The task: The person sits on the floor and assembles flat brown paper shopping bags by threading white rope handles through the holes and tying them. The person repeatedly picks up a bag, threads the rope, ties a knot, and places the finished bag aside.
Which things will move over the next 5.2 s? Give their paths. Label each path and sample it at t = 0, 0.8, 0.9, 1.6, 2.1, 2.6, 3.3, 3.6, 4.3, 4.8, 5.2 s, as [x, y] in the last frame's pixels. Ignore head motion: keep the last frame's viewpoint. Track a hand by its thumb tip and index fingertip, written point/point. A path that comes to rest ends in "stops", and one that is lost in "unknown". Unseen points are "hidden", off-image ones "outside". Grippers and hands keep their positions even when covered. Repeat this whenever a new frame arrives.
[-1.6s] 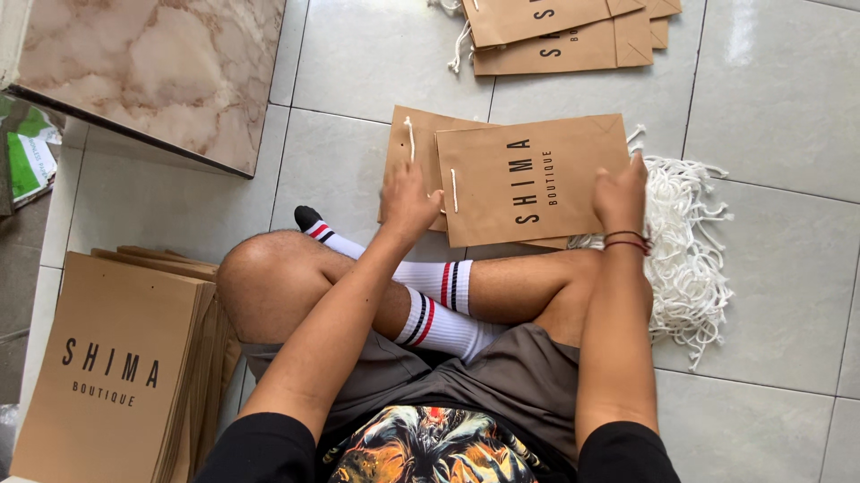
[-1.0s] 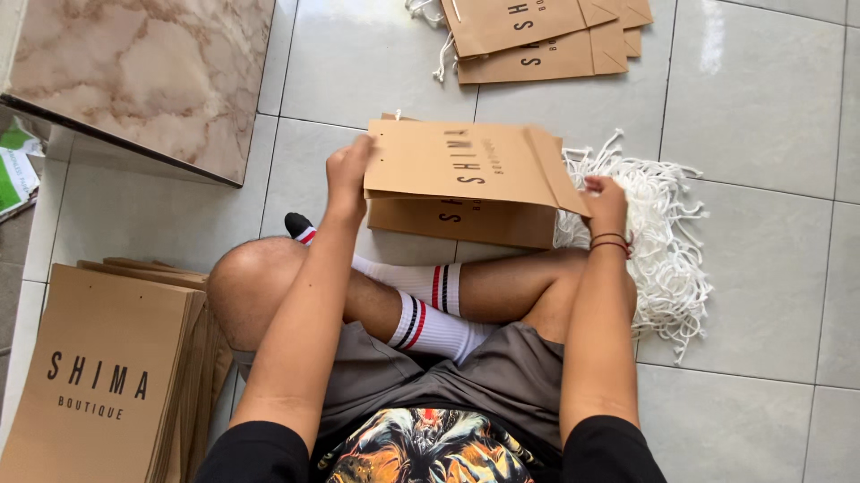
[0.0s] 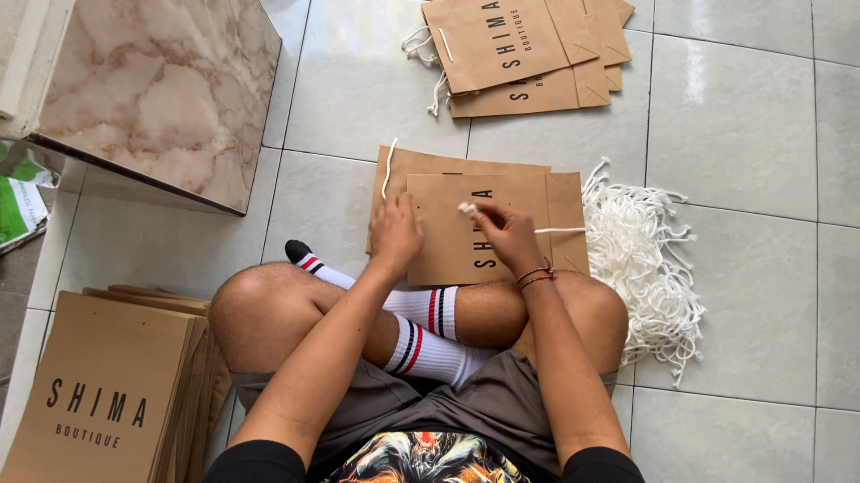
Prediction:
white rope handle: [531, 229] [507, 239] [508, 239] [515, 238] [509, 240] [510, 242] [508, 240] [506, 238] [438, 211] [451, 205] [455, 219]
left hand: [419, 218]/[408, 200] [462, 230]/[461, 222] [454, 228]/[454, 219] [441, 221]/[434, 204] [430, 222]/[424, 203] [437, 224]/[439, 200] [439, 218]/[442, 208] [438, 213]/[437, 214] [443, 223]/[442, 207] [446, 212]/[448, 209] [447, 216]/[444, 223]
right hand: [474, 215]/[472, 203] [454, 236]/[457, 210] [458, 237]/[458, 218] [445, 226]/[448, 215] [449, 228]/[451, 227] [452, 210]/[452, 211] [452, 219]/[444, 209] [450, 219]/[442, 207] [446, 225]/[447, 214] [451, 212]/[448, 198] [454, 221]/[456, 226]

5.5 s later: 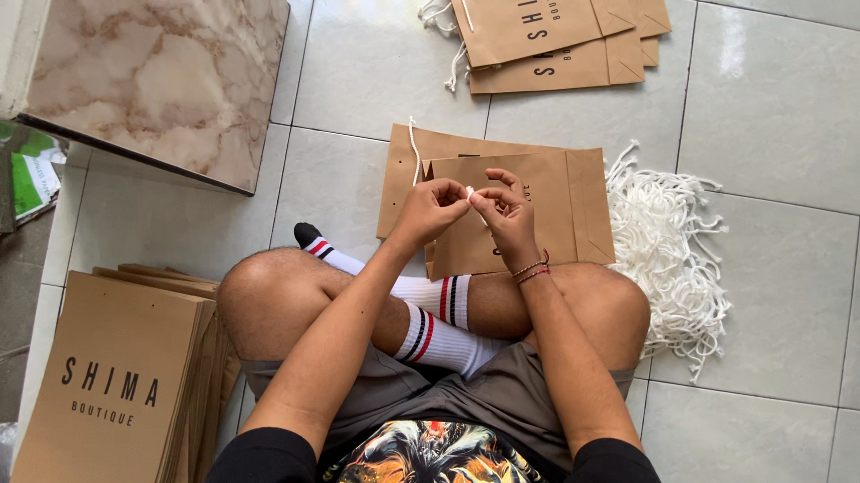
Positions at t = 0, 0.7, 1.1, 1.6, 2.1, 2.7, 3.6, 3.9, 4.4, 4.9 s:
white rope handle: [470, 196] [471, 200] [530, 180] [494, 176] [481, 180] [490, 187] [495, 189] [502, 186] [456, 210] [456, 203]
left hand: [466, 203]/[469, 200] [467, 199]/[470, 191] [433, 211]/[416, 187] [450, 165]/[469, 187] [466, 209]/[467, 200] [434, 219]/[432, 208] [449, 228]/[450, 224] [451, 212]/[440, 215] [456, 208]/[461, 197] [460, 196]/[458, 197]
right hand: [475, 197]/[473, 193] [480, 192]/[479, 193] [626, 173]/[628, 163] [470, 210]/[473, 206] [466, 218]/[469, 198] [459, 221]/[459, 220] [454, 232]/[448, 226] [453, 233]/[450, 207] [465, 214]/[463, 184] [469, 204]/[464, 189]

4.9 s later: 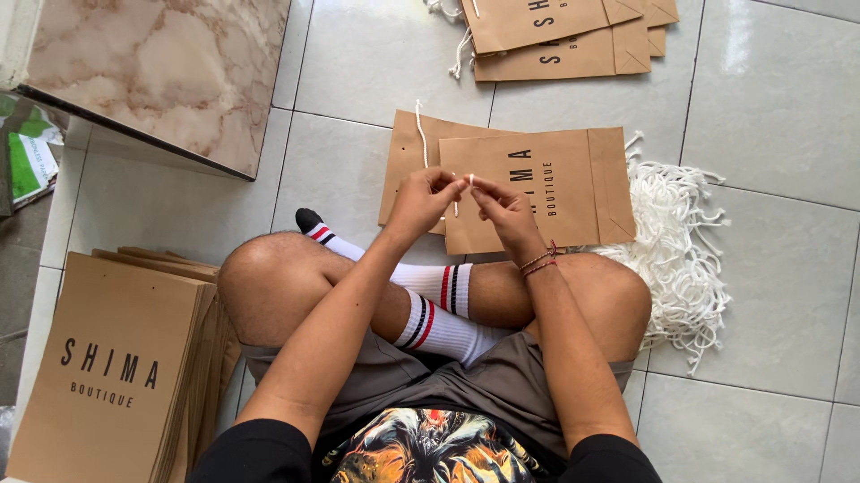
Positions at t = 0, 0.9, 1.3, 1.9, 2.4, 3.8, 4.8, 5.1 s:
brown paper shopping bag: [536, 190] [536, 190] [536, 190] [537, 192] [523, 199] [499, 165] [547, 17] [547, 17]
brown paper shopping bag: [414, 148] [414, 148] [414, 148] [414, 148] [414, 148] [414, 148] [488, 189] [487, 190]
white rope handle: [461, 192] [472, 189] [470, 192] [455, 204] [438, 234] [472, 2] stops
white rope handle: hidden hidden hidden hidden hidden hidden [616, 195] [594, 178]
left hand: [464, 185]/[462, 186] [476, 199]/[478, 191] [476, 198]/[474, 194] [431, 201]/[415, 186] [437, 192]/[433, 193] [439, 190]/[414, 171] [409, 193]/[396, 170] [405, 196]/[396, 167]
right hand: [473, 193]/[469, 178] [487, 186]/[484, 186] [484, 190]/[480, 193] [462, 222]/[468, 200] [461, 235]/[443, 223] [571, 190]/[587, 184] [615, 188]/[619, 182] [595, 181]/[597, 167]

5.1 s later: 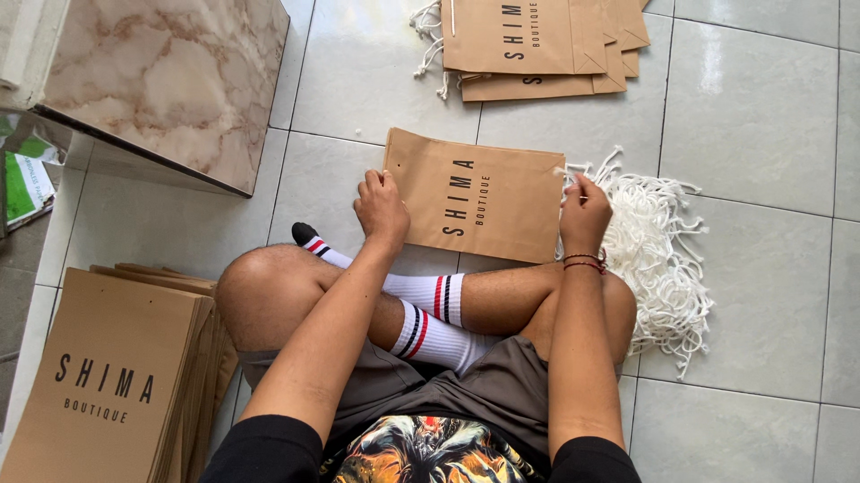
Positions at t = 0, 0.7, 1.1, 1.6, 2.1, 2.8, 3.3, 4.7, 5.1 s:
brown paper shopping bag: [473, 196] [511, 214] stops
white rope handle: [575, 185] [533, 230] [528, 226] [530, 226] [528, 241] [529, 234] [525, 231] [460, 203] [462, 191]
left hand: [396, 206]/[387, 178] [427, 223]/[414, 217] [454, 208]/[455, 202] [450, 209]/[443, 198] [435, 205]/[431, 193] [444, 207]/[447, 198] [443, 195]/[442, 199] [453, 202]/[452, 207] [458, 202]/[461, 198]
right hand: [576, 188]/[578, 175] [473, 208]/[467, 202] [460, 211]/[462, 200] [454, 208]/[453, 205] [454, 202]/[455, 203] [456, 211]/[448, 199] [455, 212]/[455, 198] [460, 204]/[459, 208] [466, 196]/[466, 193]

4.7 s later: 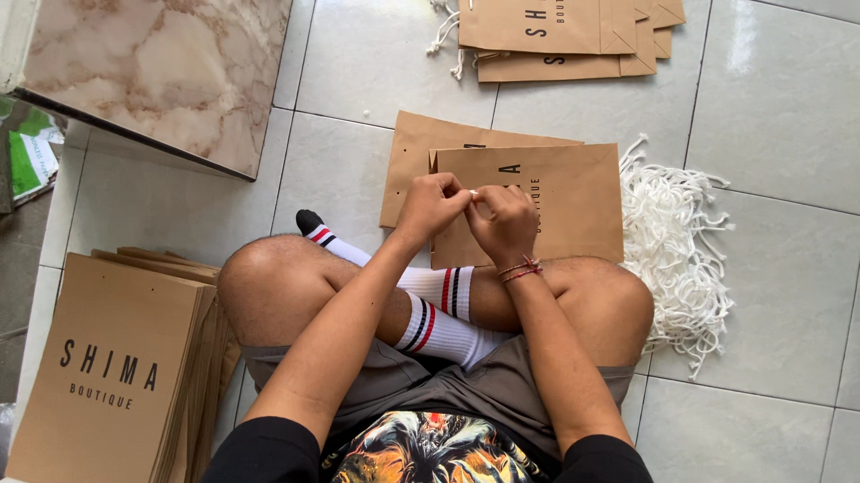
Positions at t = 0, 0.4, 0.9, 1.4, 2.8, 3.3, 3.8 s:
white rope handle: [473, 196] [475, 184] [474, 186] [509, 176] [476, 186] stops
left hand: [465, 195]/[464, 199] [470, 196]/[474, 191] [472, 193]/[473, 188] [431, 202]/[422, 174] [480, 210]/[480, 200] [472, 209]/[474, 200] [461, 204]/[452, 186]
right hand: [473, 197]/[472, 202] [479, 189]/[479, 185] [482, 187]/[480, 190] [564, 170]/[573, 166] [476, 216]/[482, 209] [470, 218]/[473, 198] [464, 205]/[466, 197]

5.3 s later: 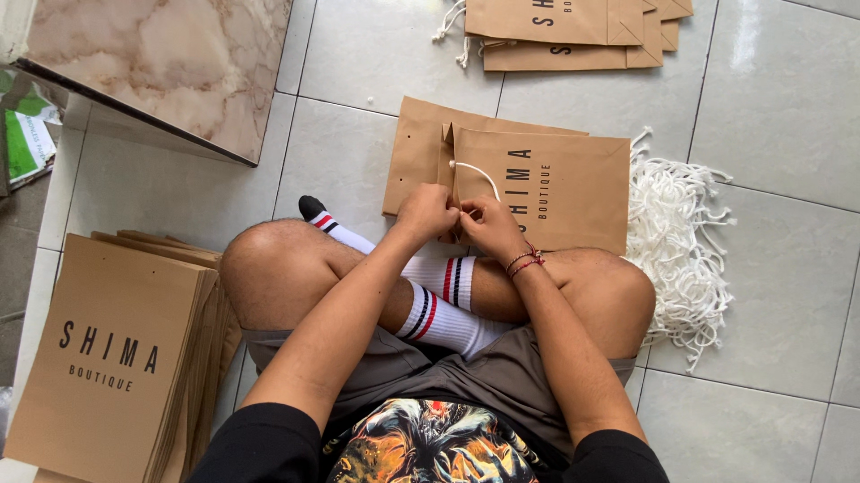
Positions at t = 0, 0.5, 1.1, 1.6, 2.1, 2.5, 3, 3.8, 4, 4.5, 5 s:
brown paper shopping bag: [537, 192] [543, 188] [548, 185] [548, 185] [548, 185] [548, 185] [542, 186] [487, 167] [484, 163] [519, 199] [521, 199]
white rope handle: [489, 180] [495, 178] [465, 198] [475, 186] [483, 173] [485, 171] [462, 173] [395, 106] stops
white rope handle: hidden hidden hidden hidden hidden hidden hidden hidden [603, 195] [551, 187] [501, 181]
left hand: [452, 210]/[451, 212] [447, 201]/[451, 200] [466, 183]/[473, 183] [474, 187]/[473, 191] [479, 180]/[483, 175] [481, 185]/[483, 177] [466, 191]/[451, 157] [389, 116]/[402, 138] [405, 153]/[394, 149] [438, 208]/[418, 186] [464, 180]/[464, 173]
right hand: [458, 215]/[456, 206] [461, 214]/[457, 193] [478, 191]/[483, 180] [473, 193]/[474, 183] [489, 179]/[485, 173] [491, 177]/[489, 177] [533, 163]/[544, 152] [590, 207]/[597, 197] [603, 199]/[600, 194] [520, 179]/[525, 171] [503, 183]/[502, 178]

